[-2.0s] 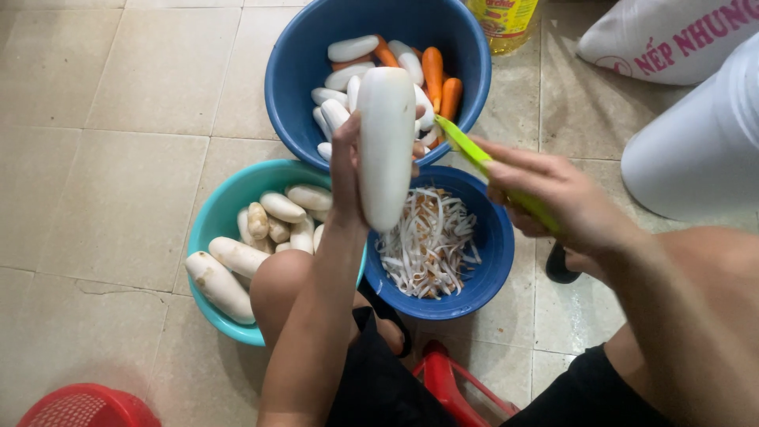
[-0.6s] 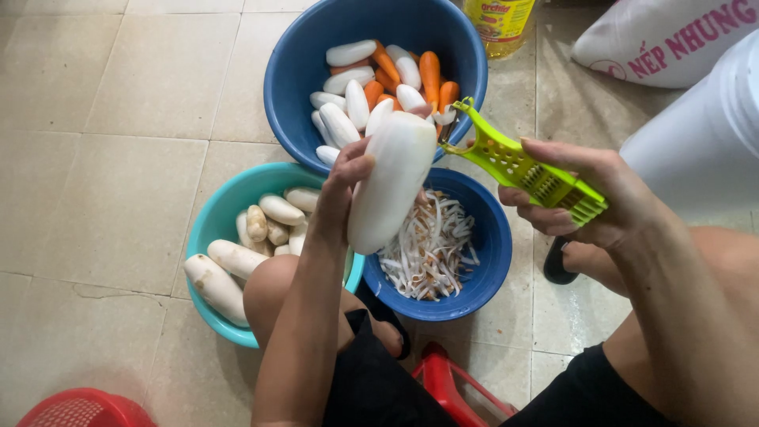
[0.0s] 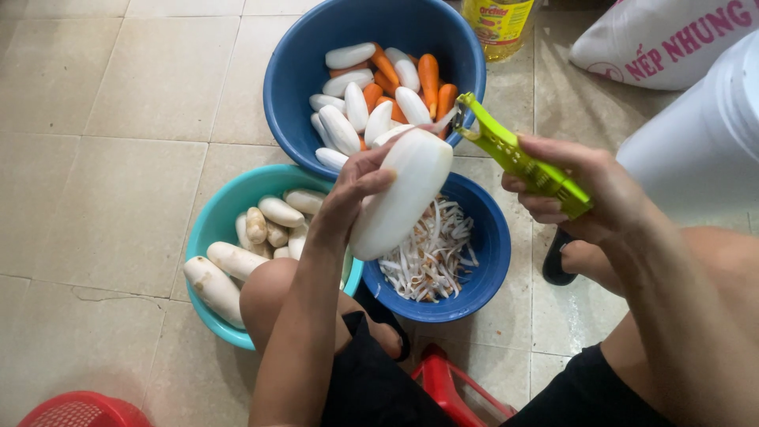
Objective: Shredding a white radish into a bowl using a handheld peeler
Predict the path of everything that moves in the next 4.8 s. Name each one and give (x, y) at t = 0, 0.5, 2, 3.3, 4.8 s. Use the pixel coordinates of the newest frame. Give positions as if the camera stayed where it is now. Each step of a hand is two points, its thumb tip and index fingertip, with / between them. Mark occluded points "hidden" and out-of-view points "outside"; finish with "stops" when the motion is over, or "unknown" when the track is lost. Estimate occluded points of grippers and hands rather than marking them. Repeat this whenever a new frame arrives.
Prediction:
green handheld peeler: (519, 160) (521, 150) (473, 185) (457, 152) (467, 158)
thick white radish: (402, 193) (414, 226) (399, 218) (406, 172) (407, 171)
left hand: (388, 177)/(426, 136) (424, 214)/(452, 182) (416, 195)/(414, 146) (400, 141)/(404, 102) (410, 149)/(407, 98)
right hand: (523, 146)/(494, 155) (526, 132)/(495, 143) (456, 203)/(461, 164) (443, 178)/(452, 117) (456, 186)/(462, 124)

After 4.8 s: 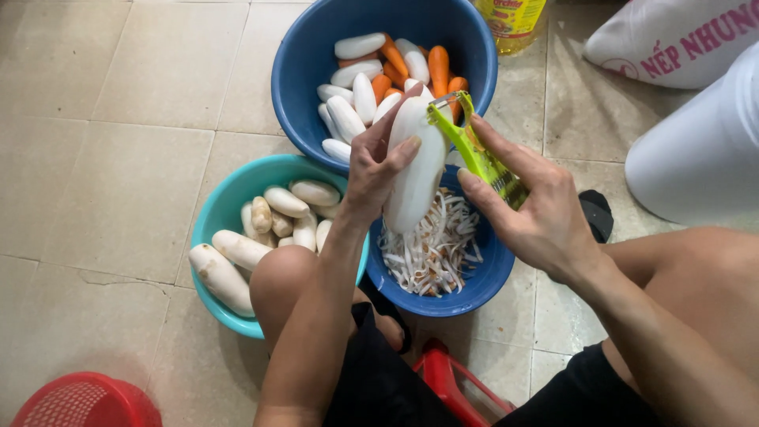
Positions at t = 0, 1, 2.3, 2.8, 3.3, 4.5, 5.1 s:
green handheld peeler: (477, 152) (482, 150) (485, 149) (432, 224) (465, 160) (454, 169) (469, 153)
thick white radish: (415, 164) (421, 161) (427, 163) (363, 118) (414, 156) (400, 149) (419, 160)
left hand: (419, 141)/(418, 89) (420, 138)/(415, 92) (422, 139)/(428, 114) (334, 97)/(364, 92) (398, 127)/(421, 117) (375, 110)/(428, 103) (405, 125)/(423, 118)
right hand: (465, 179)/(474, 117) (464, 175)/(480, 114) (469, 174)/(485, 114) (425, 250)/(429, 193) (452, 185)/(465, 122) (442, 198)/(459, 133) (454, 182)/(472, 117)

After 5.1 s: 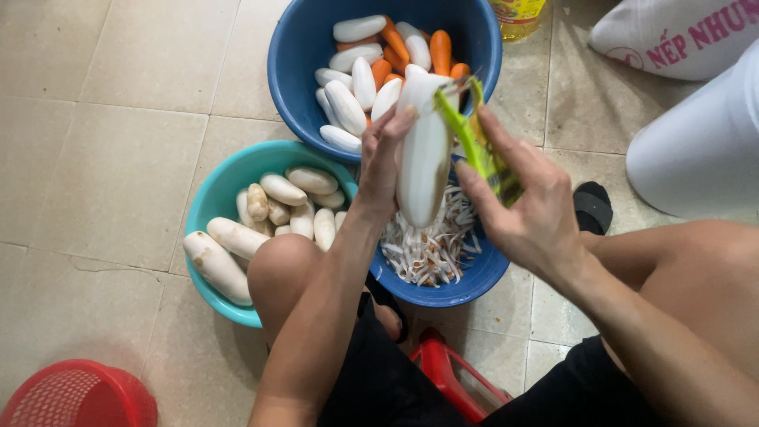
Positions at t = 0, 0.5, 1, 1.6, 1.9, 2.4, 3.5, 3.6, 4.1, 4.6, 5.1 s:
green handheld peeler: (479, 142) (444, 202) (480, 139) (431, 224) (444, 200) (476, 139) (447, 195) (440, 234) (472, 223) (491, 208) (478, 206)
thick white radish: (425, 149) (361, 112) (425, 147) (356, 101) (367, 115) (423, 154) (399, 130) (375, 122) (382, 164) (378, 103) (369, 93)
left hand: (412, 111)/(430, 105) (321, 79)/(368, 64) (405, 109)/(436, 103) (315, 75)/(343, 63) (327, 81)/(378, 69) (404, 111)/(433, 98) (383, 98)/(388, 83) (353, 90)/(359, 80) (377, 143)/(383, 151) (390, 120)/(360, 107) (396, 287)/(379, 266)
right hand: (463, 173)/(483, 104) (438, 227)/(445, 167) (462, 168)/(488, 99) (425, 248)/(428, 192) (437, 225)/(446, 164) (460, 169)/(482, 101) (438, 220)/(444, 162) (436, 262)/(436, 210) (465, 242)/(466, 207) (485, 230)/(482, 193) (470, 228)/(475, 182)

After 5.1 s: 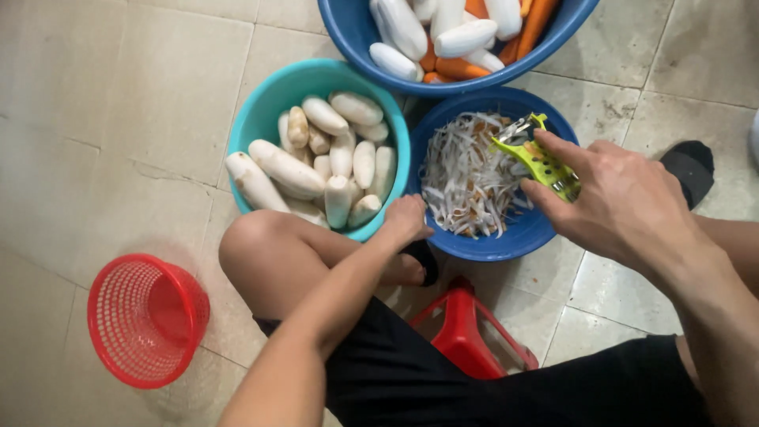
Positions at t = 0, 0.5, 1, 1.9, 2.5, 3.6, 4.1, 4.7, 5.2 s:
green handheld peeler: (540, 158) (529, 158) (521, 137) (568, 78) (575, 18) (546, 81) (582, 28) (517, 116) (581, 36)
white radish with brown marks: (338, 202) (338, 202) (337, 190) (418, 17) (503, 42) (479, 32) (506, 62) (436, 8) (502, 61)
left hand: (430, 231)/(415, 207) (445, 192)/(448, 177) (350, 195)/(327, 169) outside outside outside (494, 7)/outside outside (492, 9)/outside
right hand: (524, 183)/(542, 127) (510, 188)/(533, 127) (515, 170)/(525, 116) (535, 120)/(573, 4) (539, 57)/outside (520, 115)/(559, 24) (551, 71)/outside (501, 150)/(533, 65) (550, 74)/outside

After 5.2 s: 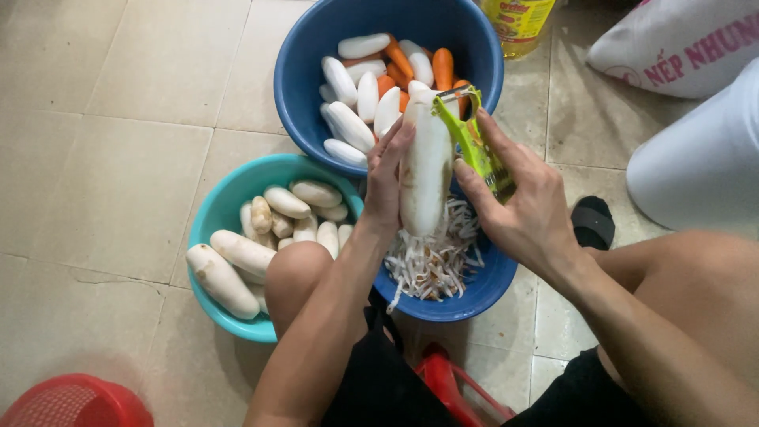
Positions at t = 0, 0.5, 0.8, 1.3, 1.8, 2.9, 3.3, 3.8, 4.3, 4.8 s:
green handheld peeler: (474, 145) (433, 209) (440, 201) (478, 141) (494, 157) (485, 150) (485, 147) (453, 213) (486, 150) (495, 144)
white radish with brown marks: (426, 164) (379, 128) (376, 131) (427, 158) (389, 143) (423, 165) (427, 159) (373, 128) (430, 161) (438, 165)
left hand: (413, 127)/(423, 118) (351, 102)/(368, 88) (341, 98)/(392, 93) (416, 124)/(431, 111) (360, 107)/(407, 80) (416, 129)/(431, 128) (419, 127)/(433, 110) (341, 101)/(375, 86) (419, 128)/(430, 109) (428, 133)/(441, 114)
right hand: (460, 170)/(480, 109) (427, 237)/(436, 177) (432, 225)/(441, 164) (461, 167)/(481, 107) (495, 159)/(469, 132) (470, 173)/(486, 114) (468, 173)/(486, 113) (447, 240)/(454, 181) (472, 174)/(488, 115) (481, 166)/(496, 108)

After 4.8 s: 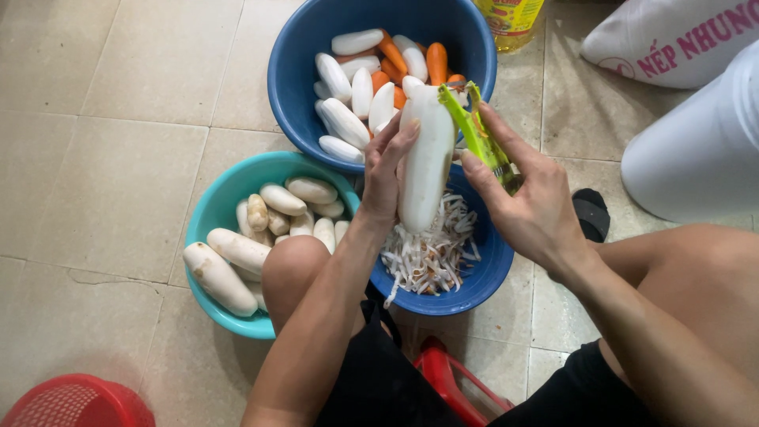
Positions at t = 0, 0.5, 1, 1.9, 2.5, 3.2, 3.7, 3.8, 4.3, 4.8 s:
green handheld peeler: (479, 136) (426, 219) (444, 178) (437, 214) (473, 142) (435, 207) (467, 155) (471, 150) (472, 152) (436, 210)
white radish with brown marks: (426, 159) (355, 120) (368, 130) (359, 126) (424, 164) (366, 129) (412, 159) (420, 163) (421, 159) (362, 119)
left hand: (415, 127)/(428, 108) (318, 99)/(352, 76) (338, 104)/(367, 88) (326, 99)/(356, 77) (421, 133)/(435, 119) (331, 99)/(374, 80) (399, 123)/(415, 104) (409, 127)/(425, 104) (412, 127)/(420, 89) (326, 88)/(368, 72)
right hand: (466, 159)/(481, 101) (422, 248)/(427, 187) (449, 206)/(444, 156) (435, 244)/(438, 184) (459, 169)/(476, 106) (428, 238)/(437, 174) (453, 182)/(472, 116) (455, 175)/(476, 109) (459, 179)/(478, 115) (427, 235)/(435, 173)

